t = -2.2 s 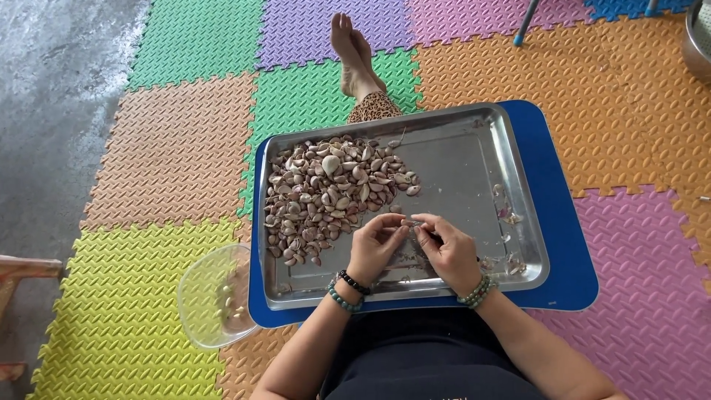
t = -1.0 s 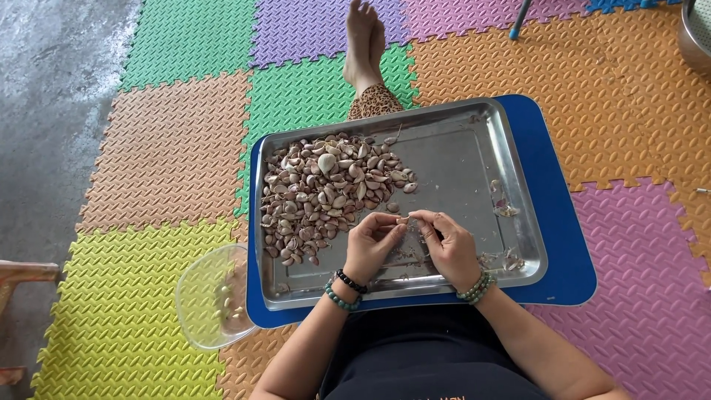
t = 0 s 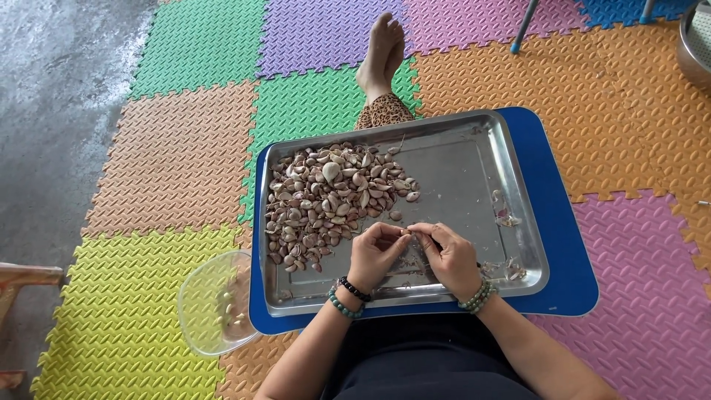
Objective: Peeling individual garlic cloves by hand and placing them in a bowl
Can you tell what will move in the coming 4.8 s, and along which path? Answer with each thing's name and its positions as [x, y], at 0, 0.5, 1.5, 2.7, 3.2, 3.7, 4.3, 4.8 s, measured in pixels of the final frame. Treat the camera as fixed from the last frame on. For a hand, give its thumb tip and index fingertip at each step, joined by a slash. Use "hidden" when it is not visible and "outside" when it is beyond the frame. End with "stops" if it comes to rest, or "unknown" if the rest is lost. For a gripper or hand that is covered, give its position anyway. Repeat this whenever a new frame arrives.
left hand: [410, 240]/[402, 234] [410, 240]/[402, 236] [405, 235]/[400, 229] [399, 230]/[396, 223] [406, 234]/[400, 227] stops

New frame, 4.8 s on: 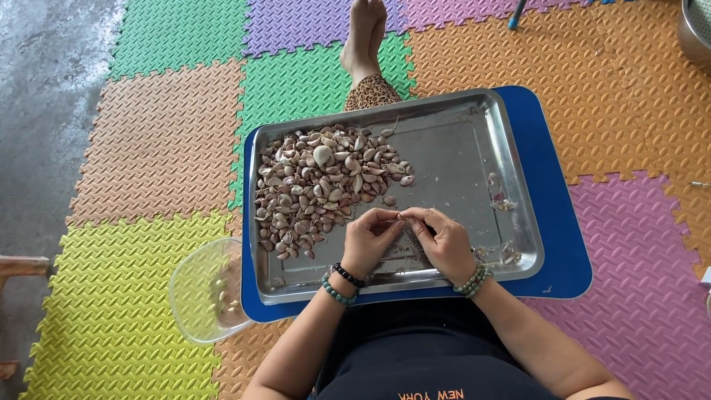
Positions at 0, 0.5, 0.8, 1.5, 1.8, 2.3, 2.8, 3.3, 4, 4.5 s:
left hand: [405, 226]/[399, 216] [406, 226]/[399, 218] [405, 226]/[399, 219] [405, 226]/[398, 219] [405, 226]/[398, 218] [405, 226]/[399, 220] [404, 227]/[398, 218] [405, 227]/[398, 218] [392, 215]/[392, 210] [387, 212]/[397, 204]

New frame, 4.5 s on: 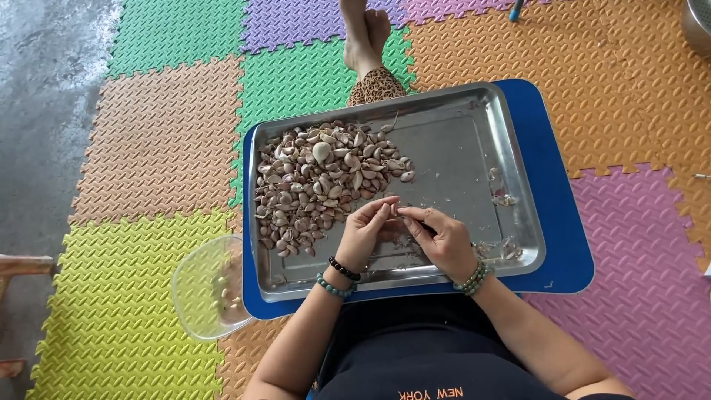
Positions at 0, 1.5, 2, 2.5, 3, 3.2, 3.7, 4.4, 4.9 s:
left hand: [385, 205]/[395, 197] [400, 219]/[403, 206] [401, 220]/[403, 206] stops

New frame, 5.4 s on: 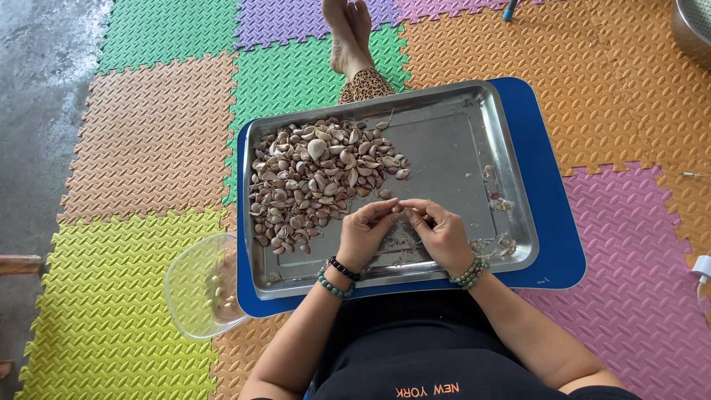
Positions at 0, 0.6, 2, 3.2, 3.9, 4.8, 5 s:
right hand: [408, 212]/[401, 205] [413, 209]/[405, 206] [411, 207]/[403, 205] [408, 212]/[414, 212] [405, 214]/[400, 208] stops

